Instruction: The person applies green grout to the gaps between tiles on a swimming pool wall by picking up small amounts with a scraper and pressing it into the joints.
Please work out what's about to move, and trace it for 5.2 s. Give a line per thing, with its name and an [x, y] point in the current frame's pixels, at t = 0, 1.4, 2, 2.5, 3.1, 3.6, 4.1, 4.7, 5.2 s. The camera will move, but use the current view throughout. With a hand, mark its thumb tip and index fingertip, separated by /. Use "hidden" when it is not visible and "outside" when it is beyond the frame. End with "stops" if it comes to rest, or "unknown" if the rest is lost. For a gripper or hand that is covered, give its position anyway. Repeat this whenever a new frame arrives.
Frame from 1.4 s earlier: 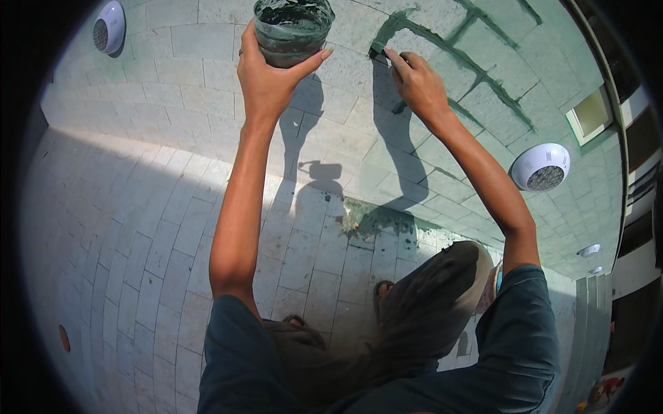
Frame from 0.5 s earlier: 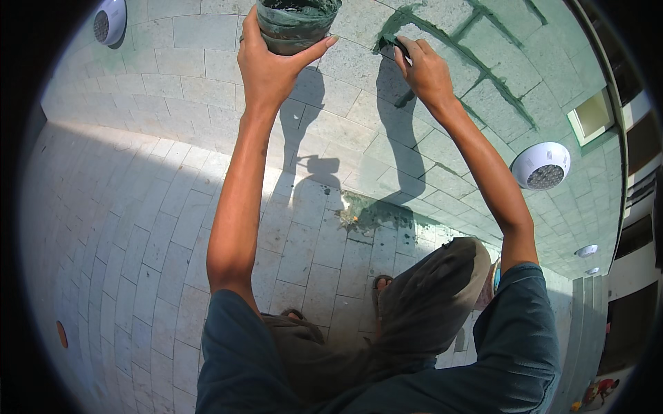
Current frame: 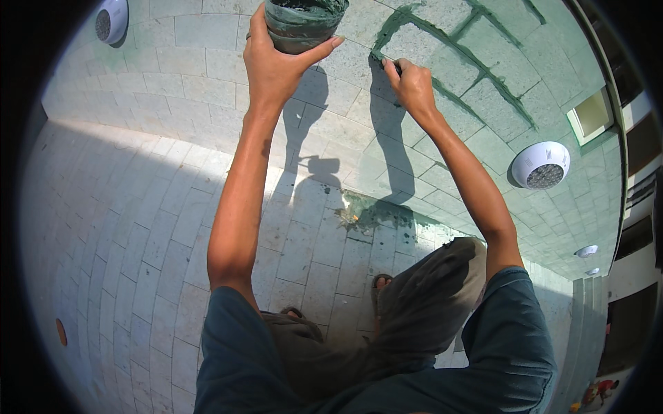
plastic cup of green grout: [305, 22] [309, 25] [304, 20] [312, 23] [311, 23] [319, 48] [354, 89] [365, 117] [365, 114]
small grout scraper: [390, 62] [375, 64] [402, 53] [375, 62] [376, 73] [388, 194] [387, 220] stops
left hand: [339, 46]/[292, 9] [338, 38]/[296, 8] [336, 37]/[290, 4] [340, 42]/[298, 8] [344, 47]/[296, 8] [344, 83]/[312, 40] [364, 124]/[349, 78] [366, 152]/[360, 97] [367, 150]/[360, 93]
right hand: [384, 62]/[395, 71] [367, 63]/[378, 65] [394, 54]/[400, 45] [377, 79]/[374, 64] [377, 83]/[377, 71] [387, 202]/[388, 196] [388, 217]/[390, 216] stops

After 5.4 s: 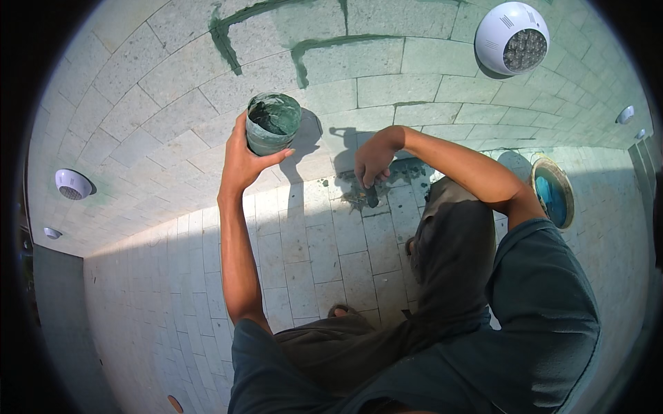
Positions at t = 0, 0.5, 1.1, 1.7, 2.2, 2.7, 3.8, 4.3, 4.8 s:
plastic cup of green grout: [273, 123] [281, 120] [295, 137] [305, 140] [265, 116] [160, 108] [150, 156] stops
small grout scraper: [371, 194] [369, 189] [310, 133] [320, 141] [313, 94] [319, 126] [283, 52] [255, 57] [257, 59]
left hand: [293, 153]/[258, 107] [300, 153]/[265, 104] [308, 151]/[276, 114] [314, 153]/[285, 116] [292, 136]/[245, 105] [188, 118]/[151, 112] [135, 144]/[111, 124] [142, 137]/[122, 119] [142, 144]/[117, 119]
right hand: [366, 187]/[371, 187] [364, 179]/[364, 180] [320, 142]/[308, 128] [316, 155]/[309, 142] [329, 90]/[315, 88] [330, 124]/[318, 120] [312, 48]/[283, 50] [280, 55]/[251, 62] [294, 55]/[263, 57]

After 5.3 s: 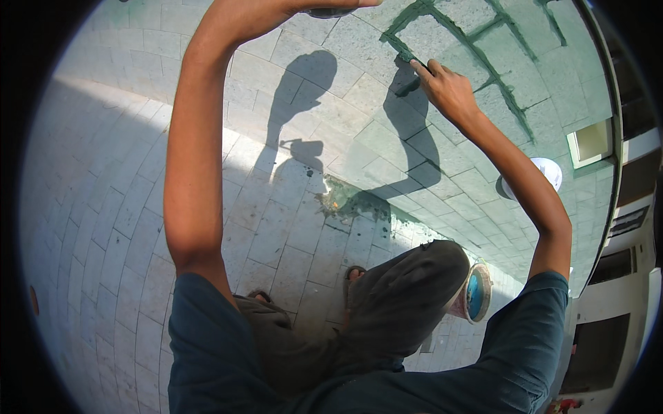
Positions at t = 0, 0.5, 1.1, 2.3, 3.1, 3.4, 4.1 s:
plastic cup of green grout: [326, 12] [335, 15] [331, 14] outside [375, 86] [386, 120] [385, 123]
small grout scraper: [412, 61] [407, 53] [437, 83] [405, 57] [441, 106] [401, 137] [412, 129]
left hand: outside [376, 1]/outside outside [380, 5]/outside [359, 116]/[382, 52] [373, 137]/[398, 92] [375, 138]/[399, 94]
right hand: [431, 81]/[415, 61] [423, 74]/[408, 54] [439, 93]/[440, 77] [404, 73]/[408, 59] [441, 126]/[450, 101] [400, 146]/[399, 130] [415, 138]/[409, 124]

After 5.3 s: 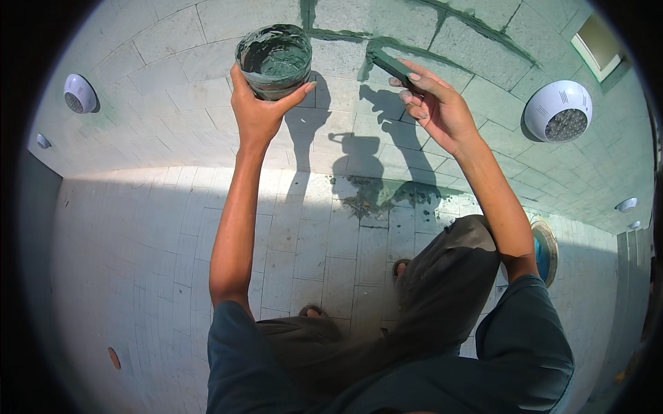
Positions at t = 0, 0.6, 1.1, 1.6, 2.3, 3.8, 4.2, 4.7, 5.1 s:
plastic cup of green grout: [273, 62] [167, 68] [160, 78] [164, 74] [170, 71] [188, 62] [193, 60] stops
small grout scraper: [394, 68] [342, 36] [375, 40] [329, 34] [382, 44] [368, 40] [399, 45] [369, 41] [392, 51]
left hand: [311, 86]/[262, 56] [201, 45]/[165, 29] [190, 51]/[153, 35] [198, 50]/[156, 27] [203, 48]/[163, 25] [224, 47]/[181, 19] [229, 49]/[179, 14] [229, 48]/[188, 15] [226, 50]/[191, 21]
right hand: [415, 78]/[397, 63] [370, 55]/[338, 38] [391, 59]/[366, 43] [352, 49]/[324, 37] [398, 65]/[375, 48] [383, 57]/[360, 39] [409, 63]/[391, 44] [385, 58]/[361, 42] [398, 69]/[388, 49]

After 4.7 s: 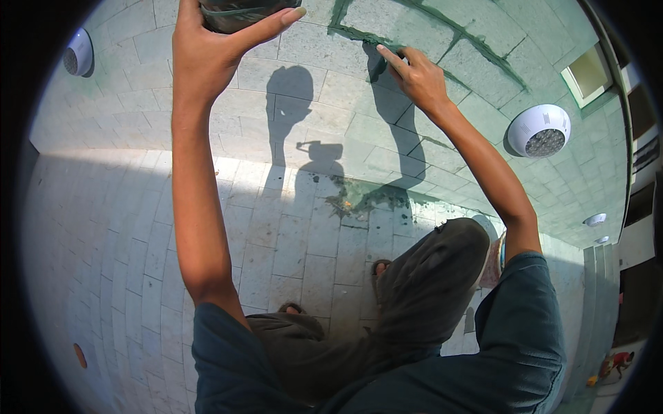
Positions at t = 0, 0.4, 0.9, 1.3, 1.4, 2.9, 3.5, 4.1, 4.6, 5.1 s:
plastic cup of green grout: [247, 13] [243, 13] [246, 14] [246, 15] [246, 14] outside outside outside outside outside
small grout scraper: [385, 48] [404, 60] [405, 59] [411, 66] [406, 62] [330, 40] [381, 57] [371, 60] [403, 65] [335, 51]
left hand: [293, 15]/outside [287, 16]/outside [293, 18]/outside [292, 20]/outside [293, 21]/outside [291, 17]/outside [286, 26]/outside [296, 31]/outside [295, 34]/outside [302, 36]/outside
right hand: [395, 66]/[379, 46] [406, 77]/[401, 58] [401, 62]/[402, 50] [406, 69]/[409, 57] [400, 66]/[403, 54] [321, 49]/[328, 35] [380, 61]/[383, 51] [369, 67]/[370, 54] [396, 66]/[402, 55] [330, 55]/[337, 43]

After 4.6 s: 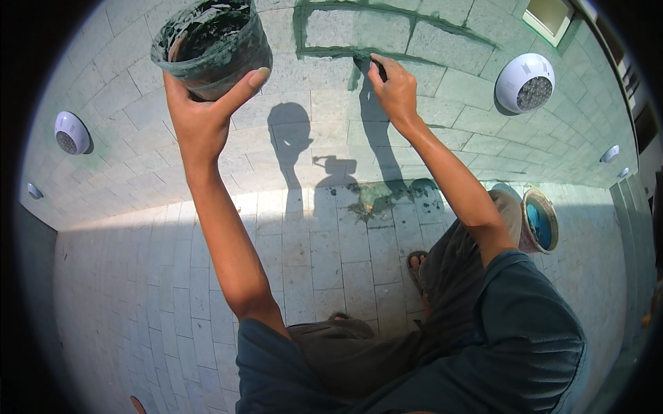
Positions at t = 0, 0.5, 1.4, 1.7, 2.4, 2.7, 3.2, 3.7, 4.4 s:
plastic cup of green grout: [212, 48] [219, 42] [222, 41] [215, 42] [204, 44] [199, 44] [198, 44] [201, 44] [202, 51]
small grout scraper: [375, 64] [310, 71] [308, 60] [320, 63] [299, 65] [318, 63] [344, 65] [291, 61] [330, 67]
left hand: [265, 75]/[205, 39] [271, 75]/[209, 33] [268, 72]/[207, 36] [262, 73]/[203, 36] [252, 73]/[189, 36] [248, 73]/[187, 37] [247, 74]/[188, 41] [251, 74]/[193, 39] [249, 77]/[192, 45]
right hand: [369, 67]/[371, 56] [307, 76]/[309, 64] [301, 69]/[306, 56] [318, 67]/[321, 57] [297, 70]/[300, 58] [316, 66]/[320, 56] [337, 67]/[343, 59] [290, 64]/[296, 55] [323, 58]/[329, 60]

